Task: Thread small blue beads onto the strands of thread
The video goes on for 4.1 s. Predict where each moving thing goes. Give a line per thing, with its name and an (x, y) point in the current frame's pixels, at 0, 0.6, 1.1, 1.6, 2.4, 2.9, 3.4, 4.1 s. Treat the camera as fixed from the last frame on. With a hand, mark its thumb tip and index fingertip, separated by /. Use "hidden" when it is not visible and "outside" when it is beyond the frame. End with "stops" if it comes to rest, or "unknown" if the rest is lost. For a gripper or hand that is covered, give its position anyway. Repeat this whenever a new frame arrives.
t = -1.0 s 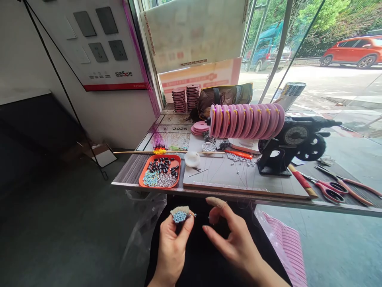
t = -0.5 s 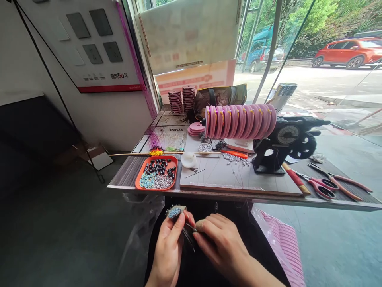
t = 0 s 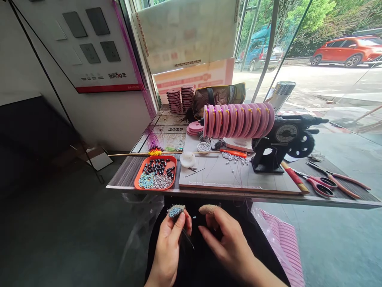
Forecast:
bundle of strands tipped with blue beads: (175, 212) (182, 219) (185, 215) (179, 210) (179, 217) (183, 217) (191, 227) (188, 173)
left hand: (185, 212)/(188, 215) (196, 222)/(195, 222) (194, 217)/(193, 220) (188, 214)/(188, 212) (188, 215)/(185, 210) (203, 227)/(201, 220) (201, 227)/(202, 231) (189, 176)/(191, 174)
right hand: (204, 225)/(200, 216) (205, 218)/(202, 229) (210, 215)/(206, 222) (212, 219)/(208, 198) (202, 228)/(203, 237) (209, 227)/(198, 213) (207, 224)/(197, 213) (217, 213)/(212, 205)

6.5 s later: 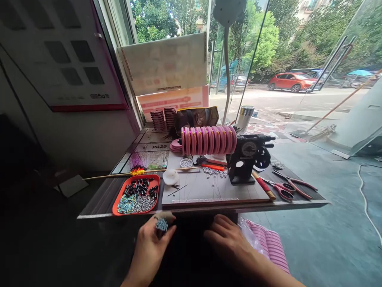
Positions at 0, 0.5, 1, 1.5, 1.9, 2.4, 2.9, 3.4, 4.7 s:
bundle of strands tipped with blue beads: (162, 226) (172, 191) (159, 240) (163, 243) (163, 244) (166, 244) (161, 249) hidden outside
left hand: (178, 225)/(176, 220) (172, 197)/(174, 200) (174, 233)/(175, 232) (174, 235)/(175, 233) (174, 236)/(175, 233) (178, 237)/(177, 232) (172, 237)/(169, 237) (176, 243)/(169, 229) (177, 275)/(181, 250)
right hand: (210, 233)/(209, 242) (199, 240)/(193, 246) (188, 247)/(183, 250) (186, 258)/(183, 261) (183, 258)/(182, 257) (183, 245)/(182, 253) (182, 260)/(189, 271) (183, 259)/(189, 269) outside/(184, 274)

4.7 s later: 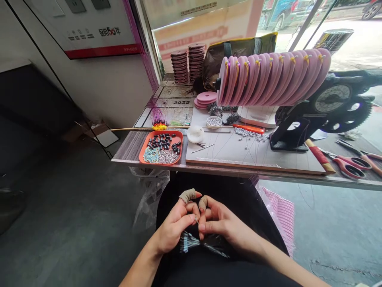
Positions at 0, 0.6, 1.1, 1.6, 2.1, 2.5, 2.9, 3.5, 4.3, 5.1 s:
left hand: (198, 215)/(201, 197) (197, 218)/(204, 202) (197, 223)/(198, 229) (198, 221)/(199, 226) (197, 222)/(202, 222) (196, 223)/(203, 216) (197, 225)/(203, 219) (196, 226)/(200, 228) (195, 230)/(199, 234) (197, 234)/(202, 232)
right hand: (200, 227)/(204, 215) (202, 233)/(198, 214) (204, 236)/(197, 216) (204, 234)/(205, 216) (204, 232)/(207, 215) (203, 233)/(208, 217) (201, 234)/(208, 217) (200, 237)/(205, 221) (198, 244)/(205, 225) (195, 248)/(204, 225)

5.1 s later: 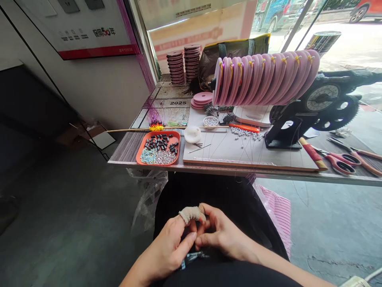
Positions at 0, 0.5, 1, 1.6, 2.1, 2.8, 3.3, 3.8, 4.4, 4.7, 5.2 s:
bundle of strands tipped with blue beads: (190, 258) (186, 200) (199, 182) (202, 181) (176, 183) (134, 180) (111, 165) (123, 151) (108, 159) (125, 174) (147, 190)
left hand: (196, 234)/(201, 232) (195, 201)/(196, 191) (195, 182)/(197, 177) (203, 189)/(202, 178) (184, 187)/(183, 176) (160, 179)/(158, 170) (135, 163)/(132, 158) (138, 157)/(137, 147) (136, 171)/(135, 153) (157, 182)/(155, 166) (176, 194)/(172, 179)
right hand: (194, 248)/(203, 225) (203, 197)/(215, 198) unknown

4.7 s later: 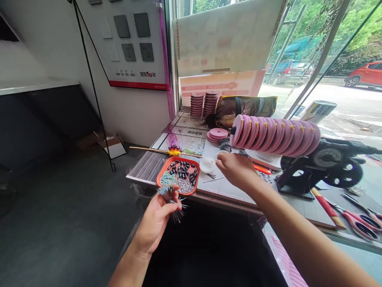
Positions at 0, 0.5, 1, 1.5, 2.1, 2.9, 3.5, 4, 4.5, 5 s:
bundle of strands tipped with blue beads: (167, 192) (180, 210) (192, 214) (200, 221) (192, 217) (192, 218) (197, 226) (196, 224) (203, 230) (200, 235)
left hand: (180, 204)/(178, 188) (195, 221)/(192, 205) (210, 227)/(205, 206) (213, 226)/(212, 228) (203, 221)/(203, 226) (203, 221)/(202, 227) (202, 225)/(203, 228) (202, 222)/(204, 224) (206, 230)/(209, 227) (205, 232)/(207, 228)
right hand: (220, 163)/(221, 171) (219, 217)/(216, 228) (217, 223)/(211, 233) (220, 222)/(215, 227) (222, 233)/(224, 250) (221, 234)/(225, 251) (219, 233)/(226, 251) (217, 235)/(226, 252) (216, 226)/(215, 238) (215, 228)/(216, 242)

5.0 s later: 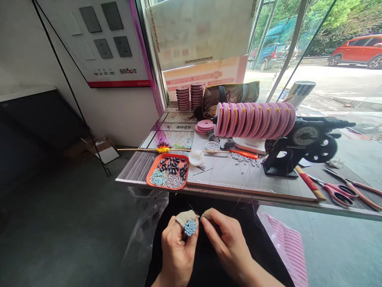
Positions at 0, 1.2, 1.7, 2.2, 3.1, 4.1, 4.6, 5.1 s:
bundle of strands tipped with blue beads: (190, 228) (178, 210) (180, 210) (180, 210) (180, 211) (183, 224) (181, 219) (180, 213)
left hand: (195, 224)/(197, 221) (188, 214)/(191, 210) (190, 210)/(189, 214) (187, 211)/(188, 216) (186, 212)/(188, 223) (192, 218)/(192, 216) unknown
right hand: (203, 220)/(205, 233) (206, 225)/(204, 235) (208, 230)/(205, 240) (208, 227)/(206, 237) (207, 228)/(206, 239) (209, 221)/(207, 231) unknown

